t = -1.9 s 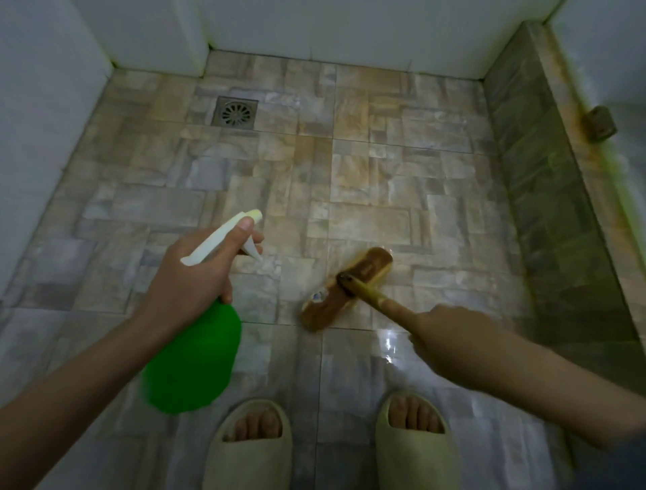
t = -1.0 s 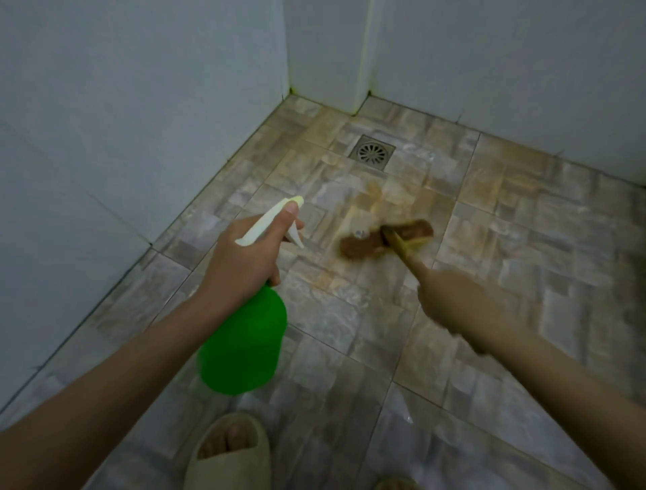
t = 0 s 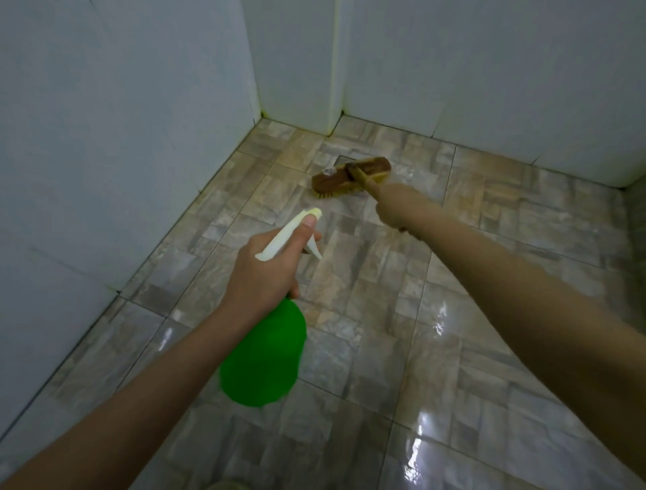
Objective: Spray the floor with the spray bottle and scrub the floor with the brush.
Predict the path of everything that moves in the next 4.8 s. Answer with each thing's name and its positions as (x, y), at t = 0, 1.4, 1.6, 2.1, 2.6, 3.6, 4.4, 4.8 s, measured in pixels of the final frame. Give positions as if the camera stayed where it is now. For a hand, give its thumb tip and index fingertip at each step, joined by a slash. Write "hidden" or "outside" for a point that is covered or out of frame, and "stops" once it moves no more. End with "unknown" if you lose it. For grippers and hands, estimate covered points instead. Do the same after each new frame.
green spray bottle with white trigger: (271, 330) (260, 326) (238, 335) (193, 388) (156, 418) (72, 417) (110, 327) (135, 279)
wooden long-handled scrub brush: (357, 177) (396, 186) (375, 190) (367, 220) (308, 272) (210, 213) (245, 138) (292, 143)
left hand: (307, 214)/(322, 238) (289, 209)/(311, 227) (267, 216)/(288, 244) (229, 255)/(250, 276) (183, 266)/(210, 281) (64, 271)/(109, 282) (107, 214)/(147, 229) (131, 179)/(160, 190)
right hand: (386, 206)/(352, 170) (439, 212)/(409, 189) (413, 211)/(380, 189) (409, 262)/(362, 216) (357, 314)/(311, 268) (256, 240)/(217, 212) (296, 159)/(273, 139) (346, 138)/(314, 130)

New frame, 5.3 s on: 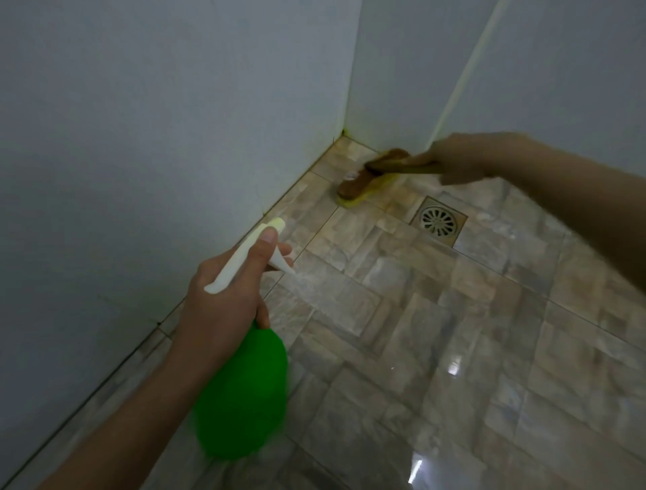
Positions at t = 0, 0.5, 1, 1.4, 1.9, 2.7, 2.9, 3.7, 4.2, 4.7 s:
green spray bottle with white trigger: (250, 362) (247, 368) (224, 339) (211, 342) (212, 344) (119, 446) outside outside outside outside
wooden long-handled scrub brush: (380, 170) (364, 185) (328, 167) (330, 158) (319, 166) (289, 217) (248, 250) (183, 321) (204, 412) (220, 324)
left hand: (266, 224)/(296, 241) (262, 228)/(295, 250) (237, 203)/(259, 249) (221, 203)/(249, 237) (221, 197)/(249, 218) (129, 257)/(174, 269) (60, 325)/(111, 345) outside outside outside/(67, 464)
right hand: (442, 171)/(400, 158) (420, 197)/(393, 177) (379, 197)/(361, 173) (378, 176)/(359, 157) (374, 180)/(353, 163) (331, 266)/(322, 248) (305, 293)/(284, 263) (250, 373)/(227, 335) (270, 411)/(207, 394) (278, 325)/(243, 309)

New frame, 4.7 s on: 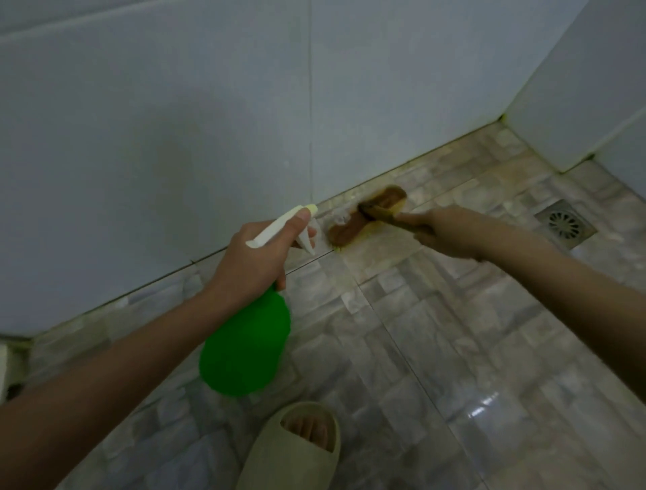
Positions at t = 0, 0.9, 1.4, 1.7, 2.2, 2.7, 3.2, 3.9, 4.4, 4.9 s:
green spray bottle with white trigger: (253, 323) (359, 237) (381, 218) (386, 209) (391, 203) (417, 207) (424, 221) (389, 243) (343, 259) (302, 278)
wooden long-handled scrub brush: (372, 213) (480, 149) (505, 148) (501, 132) (495, 123) (528, 146) (580, 195) (507, 177) (491, 189) (433, 213)
left hand: (308, 201)/(323, 220) (408, 140)/(419, 164) (419, 125)/(427, 156) (431, 117)/(433, 148) (430, 115)/(438, 143) (456, 119)/(471, 144) (463, 124)/(484, 150) (433, 139)/(448, 165) (382, 141)/(406, 170) (346, 159)/(368, 188)
right hand: (415, 229)/(391, 210) (516, 173)/(502, 153) (543, 163)/(526, 149) (539, 147)/(523, 135) (534, 137)/(522, 125) (567, 164)/(552, 152) (625, 218)/(604, 202) (549, 190)/(534, 183) (536, 207)/(515, 191) (481, 229)/(456, 213)

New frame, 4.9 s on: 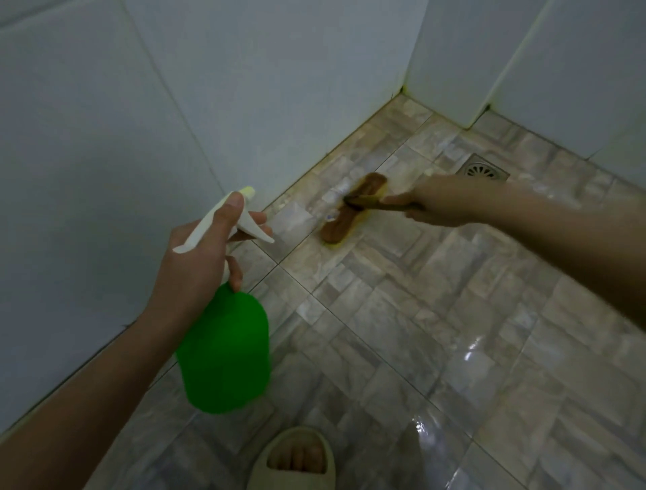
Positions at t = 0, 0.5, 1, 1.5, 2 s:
green spray bottle with white trigger: (225, 325) (243, 329) (290, 312) (337, 288) (391, 282)
wooden long-handled scrub brush: (358, 203) (435, 251) (468, 204) (510, 170) (613, 200)
left hand: (235, 185)/(269, 209) (265, 195)/(296, 215) (321, 189)/(340, 220) (383, 170)/(399, 198) (442, 166)/(464, 189)
right hand: (405, 207)/(379, 197) (483, 293)/(455, 258) (476, 248)/(473, 205) (513, 209)/(511, 166) (615, 238)/(622, 193)

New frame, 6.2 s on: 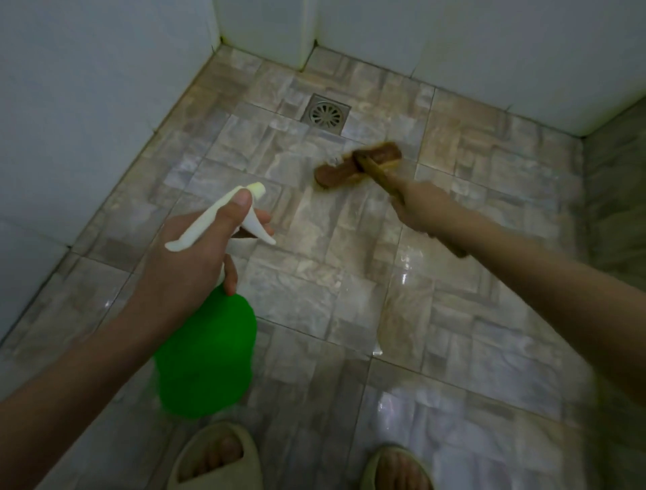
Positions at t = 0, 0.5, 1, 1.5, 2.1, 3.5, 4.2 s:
green spray bottle with white trigger: hidden hidden (304, 347) (403, 341) (449, 345) (492, 288) (517, 290)
wooden long-handled scrub brush: hidden hidden (429, 227) (507, 264) (580, 307) (594, 272) (573, 296)

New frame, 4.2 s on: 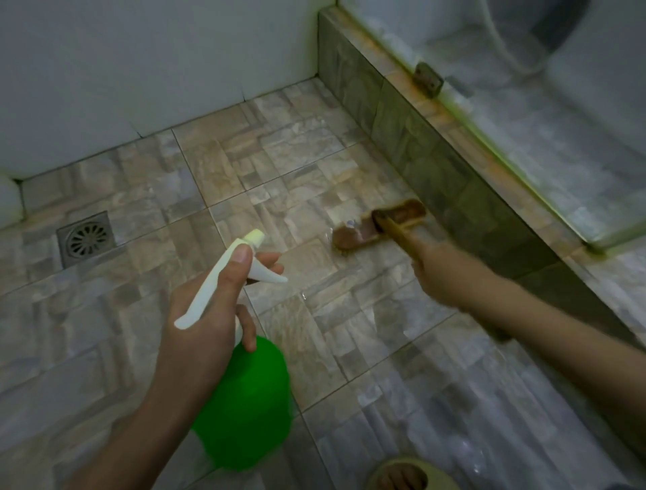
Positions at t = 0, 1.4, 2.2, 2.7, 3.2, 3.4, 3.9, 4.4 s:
green spray bottle with white trigger: (245, 374) outside outside outside outside outside outside outside
wooden long-handled scrub brush: (385, 223) (309, 297) (237, 352) (226, 390) (152, 392) (52, 337) (36, 280) (65, 254)
left hand: (246, 244)/(283, 254) (101, 367)/(165, 350) outside outside outside outside outside outside
right hand: (418, 259)/(393, 219) (363, 306)/(331, 284) (304, 343)/(263, 329) (300, 378)/(254, 362) (219, 389)/(171, 374) (107, 331)/(30, 338) (98, 289)/(23, 276) (113, 260)/(49, 248)

